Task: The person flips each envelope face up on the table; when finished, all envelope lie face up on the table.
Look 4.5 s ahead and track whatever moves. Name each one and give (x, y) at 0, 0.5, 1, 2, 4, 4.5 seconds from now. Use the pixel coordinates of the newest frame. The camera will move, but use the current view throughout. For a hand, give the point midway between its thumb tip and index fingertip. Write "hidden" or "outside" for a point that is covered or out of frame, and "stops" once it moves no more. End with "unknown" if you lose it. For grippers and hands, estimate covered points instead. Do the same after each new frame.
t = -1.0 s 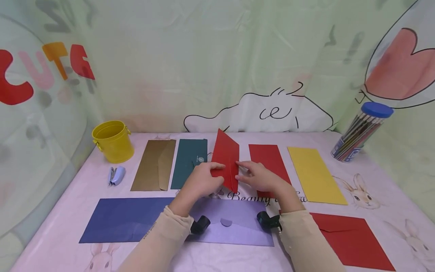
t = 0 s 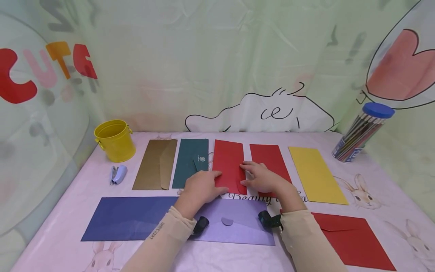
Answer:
red envelope: (271, 168) (271, 168) (271, 168) (271, 170) (267, 150) (270, 160)
left hand: (234, 181) (234, 183) (234, 184) (286, 194) (285, 178) (278, 172)
right hand: (251, 174) (251, 174) (250, 174) (292, 176) (299, 167) (284, 170)

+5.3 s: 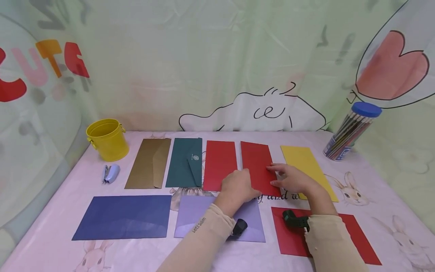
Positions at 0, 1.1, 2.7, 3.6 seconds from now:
left hand: (263, 187) (278, 192) (322, 192) unknown
right hand: (278, 176) (288, 172) (338, 170) unknown

